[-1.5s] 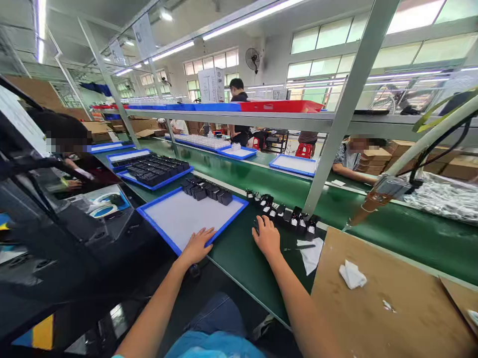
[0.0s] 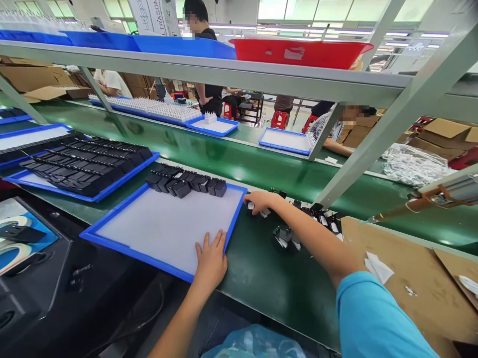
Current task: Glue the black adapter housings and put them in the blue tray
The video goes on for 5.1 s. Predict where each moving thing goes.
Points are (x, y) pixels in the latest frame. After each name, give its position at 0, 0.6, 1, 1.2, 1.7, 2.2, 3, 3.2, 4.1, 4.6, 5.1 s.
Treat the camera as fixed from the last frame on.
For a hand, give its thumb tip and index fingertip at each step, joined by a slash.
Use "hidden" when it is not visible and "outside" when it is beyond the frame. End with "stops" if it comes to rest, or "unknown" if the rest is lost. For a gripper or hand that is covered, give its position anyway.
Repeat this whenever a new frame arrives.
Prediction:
gold and grey glue dispenser gun: (426, 199) (426, 199) (426, 199) (426, 199) (447, 238) (450, 264) (444, 264) (437, 261) (429, 255) (463, 271) (471, 274)
black adapter housing: (282, 238) (282, 238) (282, 238) (282, 238) (288, 268) (289, 273) (294, 279) (290, 277) (294, 273) (297, 267) (303, 273)
left hand: (218, 254)/(224, 233) (233, 260)/(241, 237) (259, 254)/(251, 232) (288, 254)/(272, 226) (285, 283)/(287, 249) (288, 279)/(285, 261) (295, 287)/(292, 272) (293, 284)/(288, 268) (296, 282)/(296, 262) (293, 267)/(299, 256) (297, 275)/(306, 264)
right hand: (250, 211)/(248, 204) (293, 220)/(286, 211) (415, 227)/(448, 219) (389, 216)/(416, 201) (379, 242)/(385, 224) (376, 270)/(366, 244) (397, 280)/(364, 248) (396, 278)/(366, 247) (392, 273)/(361, 245) (419, 290)/(387, 260) (429, 294)/(393, 265)

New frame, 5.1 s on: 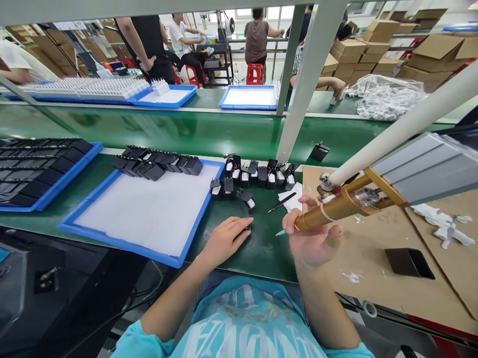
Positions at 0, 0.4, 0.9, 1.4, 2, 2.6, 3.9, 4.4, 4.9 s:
gold and grey glue dispenser gun: (362, 197) (361, 194) (362, 193) (364, 191) (363, 200) (360, 201) (337, 191) (320, 186) (320, 185)
black adapter housing: (245, 230) (248, 229) (235, 231) (195, 211) (160, 194) stops
black adapter housing: (320, 152) (320, 152) (320, 152) (320, 152) (320, 152) (255, 146) (238, 236) stops
left hand: (247, 232)/(255, 221) (251, 231)/(252, 224) (232, 211)/(246, 208) unknown
right hand: (341, 224)/(315, 204) (340, 222)/(317, 204) (342, 222)/(325, 198) (343, 220)/(326, 199) (343, 225)/(326, 203) (339, 224)/(324, 202) (307, 219)/(294, 201) (285, 214)/(276, 192) (293, 211)/(277, 191)

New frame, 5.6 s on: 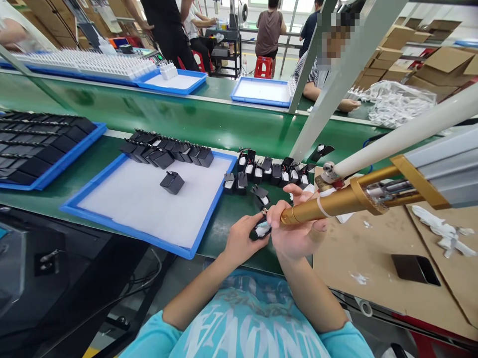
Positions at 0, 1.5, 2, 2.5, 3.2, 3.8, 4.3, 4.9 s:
gold and grey glue dispenser gun: (366, 193) (363, 207) (366, 205) (370, 203) (391, 197) stops
black adapter housing: (261, 230) (256, 230) (256, 224) (236, 214) (236, 224) (235, 222) (241, 221) (240, 229)
left hand: (268, 233)/(267, 217) (265, 230)/(268, 220) (266, 237)/(265, 222) (227, 203)/(236, 195) (226, 213)/(232, 195) (237, 226)/(238, 216) (239, 227)/(242, 218) (240, 230)/(238, 218)
right hand: (327, 220)/(301, 201) (354, 230)/(336, 202) unknown

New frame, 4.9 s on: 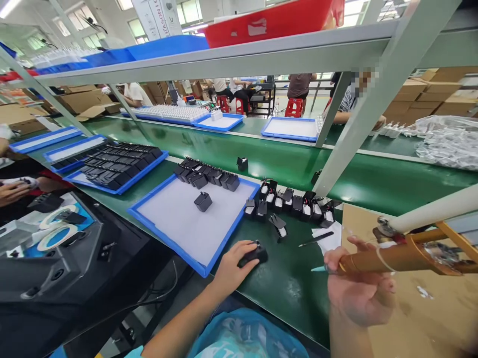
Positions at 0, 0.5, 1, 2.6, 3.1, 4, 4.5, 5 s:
gold and grey glue dispenser gun: (426, 252) (410, 254) (399, 257) hidden hidden (431, 250) (439, 254) (430, 261)
black adapter housing: (254, 256) (227, 225) (203, 212) hidden hidden hidden hidden hidden
black adapter housing: (242, 164) (242, 164) (242, 164) hidden (251, 164) (256, 253) (263, 252) (260, 261)
black adapter housing: (317, 177) (317, 177) (317, 177) (317, 177) (262, 142) (268, 248) (275, 266) (275, 266)
left hand: (254, 257)/(254, 244) (223, 224)/(223, 219) (207, 214)/(201, 208) unknown

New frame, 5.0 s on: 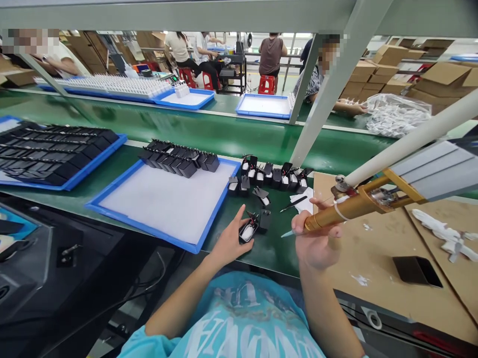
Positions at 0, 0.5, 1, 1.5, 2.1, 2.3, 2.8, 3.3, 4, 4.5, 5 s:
gold and grey glue dispenser gun: (377, 195) (371, 207) (361, 200) (361, 202) (353, 199) (354, 199) (359, 196) (366, 196) (367, 196) (370, 195) (376, 198)
black adapter housing: (248, 231) (248, 236) (250, 243) (249, 245) (259, 241) (260, 241) (238, 235) (240, 230) (241, 237) (246, 236) (238, 233)
left hand: (250, 240)/(243, 206) (252, 242)/(252, 224) (256, 248)/(253, 237) (256, 250)/(251, 240) (267, 245)/(264, 231) (268, 244)/(265, 231) (244, 242)/(242, 229) (244, 232)/(247, 224) (247, 235)/(253, 226) (248, 238)/(251, 228) (234, 219)/(241, 217)
right hand: (336, 226)/(325, 206) (326, 233)/(315, 211) (313, 227)/(303, 199) (314, 228)/(302, 204) (314, 228)/(293, 202) (315, 228)/(294, 209) (328, 226)/(308, 201) (334, 223)/(318, 200) (342, 223)/(324, 201) (342, 221)/(325, 200) (350, 226)/(332, 204)

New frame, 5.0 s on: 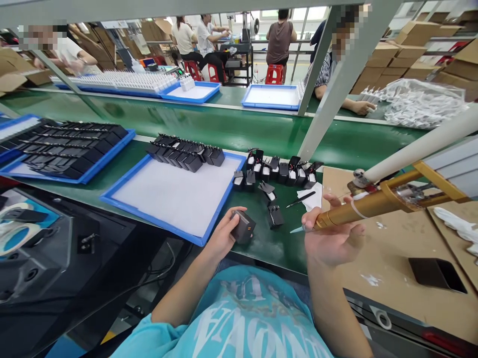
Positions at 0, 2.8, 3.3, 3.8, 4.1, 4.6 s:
gold and grey glue dispenser gun: (396, 195) hidden hidden (375, 205) (408, 193) (409, 194)
black adapter housing: (243, 228) (251, 218) (248, 220) stops
left hand: (239, 214)/(246, 212) (256, 228)/(254, 214) (251, 229)/(253, 214) (247, 227)/(252, 215) stops

